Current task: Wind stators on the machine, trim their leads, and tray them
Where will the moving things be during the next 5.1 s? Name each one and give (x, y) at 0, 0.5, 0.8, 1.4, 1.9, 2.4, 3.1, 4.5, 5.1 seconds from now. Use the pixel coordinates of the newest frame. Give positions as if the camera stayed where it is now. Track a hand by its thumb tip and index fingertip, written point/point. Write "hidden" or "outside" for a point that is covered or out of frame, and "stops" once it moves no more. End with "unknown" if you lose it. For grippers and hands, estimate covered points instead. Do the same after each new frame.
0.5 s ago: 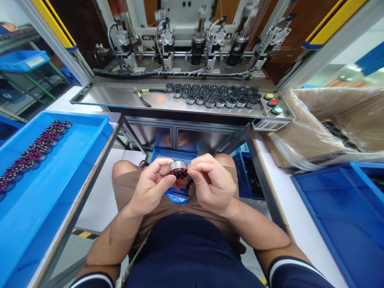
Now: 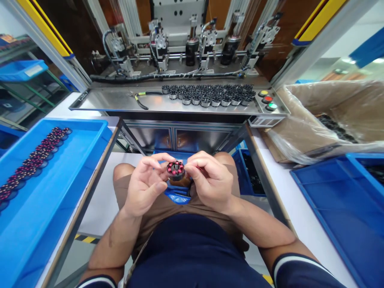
stator wound with red wire: (176, 170) (177, 173) (180, 178) (177, 176) (179, 177) (182, 178) (179, 177) (179, 171) (180, 169)
left hand: (166, 183)/(160, 168) (177, 186)/(173, 170) (188, 191)/(175, 168) (182, 187)/(174, 165) (179, 186)/(181, 173) (182, 182)/(184, 174) (179, 185)/(177, 171) (176, 172)/(184, 171) (177, 172)/(185, 169)
right hand: (186, 165)/(187, 174) (188, 169)/(188, 178) (187, 167)/(186, 177) (183, 167)/(183, 177) (185, 165)/(186, 175) (190, 179)/(188, 180) (186, 176)/(183, 178) (191, 168)/(190, 176) (192, 164)/(191, 173)

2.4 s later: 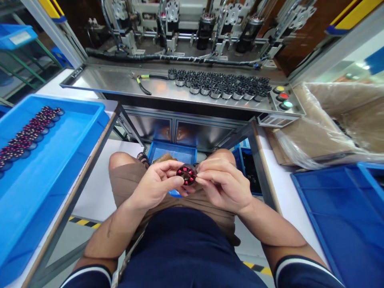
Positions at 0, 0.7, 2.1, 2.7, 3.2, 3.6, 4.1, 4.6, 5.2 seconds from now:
stator wound with red wire: (187, 174) (182, 174) (184, 167) (186, 165) (185, 175) (188, 166) (181, 154) (188, 164) (182, 163)
left hand: (187, 179)/(188, 170) (183, 182)/(180, 167) (181, 168)/(189, 167) (182, 169)/(190, 165) (183, 159)/(200, 180) (187, 174)/(181, 154) (182, 166)/(172, 151) (183, 182)/(173, 141) (188, 175)/(184, 151)
right hand: (196, 177)/(194, 179) (191, 174)/(188, 175) (200, 165)/(198, 175) (201, 161)/(200, 172) (201, 164)/(200, 173) (205, 157)/(203, 167) (187, 171)/(187, 180) (186, 176)/(185, 159) (197, 170)/(198, 176)

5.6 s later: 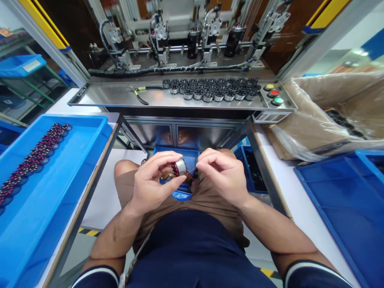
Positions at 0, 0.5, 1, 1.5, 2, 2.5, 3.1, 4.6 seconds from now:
stator wound with red wire: (179, 167) (179, 175) (171, 175) (125, 157) (118, 160) (146, 158) (164, 163) (161, 168)
green and black wire cutters: (140, 93) (140, 93) (140, 93) (139, 93) (143, 89) (188, 179) (190, 186) (187, 185)
left hand: (185, 177)/(180, 158) (178, 180)/(184, 165) (173, 177)/(178, 166) (132, 162)/(125, 150) (117, 160)/(118, 152) (152, 165)/(146, 149) (169, 170)/(163, 153) (164, 172)/(162, 161)
right hand: (198, 160)/(200, 169) (186, 168)/(188, 174) (174, 181)/(177, 184) (137, 99)/(137, 81) (141, 88)/(145, 92) (183, 190)/(179, 170) (188, 195)/(176, 172) (188, 191)/(174, 172)

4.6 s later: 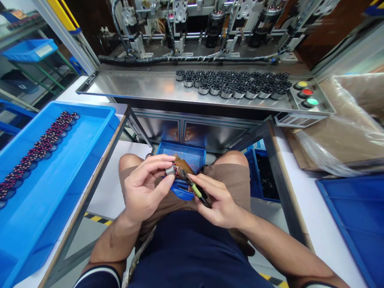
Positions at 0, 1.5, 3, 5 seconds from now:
stator wound with red wire: (171, 170) (175, 169) (174, 169) (34, 166)
green and black wire cutters: (196, 190) (209, 200) (208, 178) (129, 87)
left hand: (173, 174)/(173, 164) (173, 175)/(172, 165) (170, 173)/(175, 167) (40, 164)/(35, 162)
right hand: (197, 195)/(184, 175) (213, 220)/(192, 184) (206, 193)/(195, 164) (129, 85)/(136, 80)

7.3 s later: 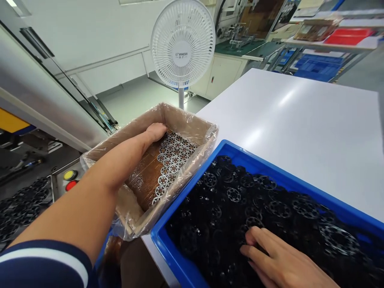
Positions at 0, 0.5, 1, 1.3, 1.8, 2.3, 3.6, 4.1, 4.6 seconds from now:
bare steel stator core: hidden (156, 140) outside hidden hidden hidden hidden outside outside
left hand: (168, 130)/(168, 133) (152, 147)/(167, 133) unknown

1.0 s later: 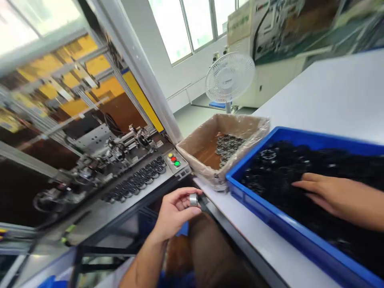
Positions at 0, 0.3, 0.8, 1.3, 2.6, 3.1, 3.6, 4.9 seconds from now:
bare steel stator core: (194, 200) (221, 211) (277, 225) (276, 230) (271, 253) (268, 239) (260, 240) (270, 247)
black plastic stator end cap: hidden (287, 186) (290, 229) (290, 234) (290, 263) (278, 242) (255, 242) (263, 245)
black plastic stator end cap: hidden hidden hidden hidden hidden hidden (286, 185) (284, 252)
left hand: (210, 210)/(203, 190) (239, 229)/(224, 196) (302, 248)/(279, 211) (307, 255)/(275, 212) (299, 283)/(271, 231) (283, 254)/(267, 219) (289, 260)/(267, 219) (301, 272)/(274, 227)
right hand: (309, 189)/(297, 187) (287, 192)/(291, 193) (296, 236)/(298, 238) (298, 245)/(284, 224) (304, 284)/(284, 241) (287, 228)/(271, 203) (279, 181)/(285, 185) (290, 260)/(282, 244)

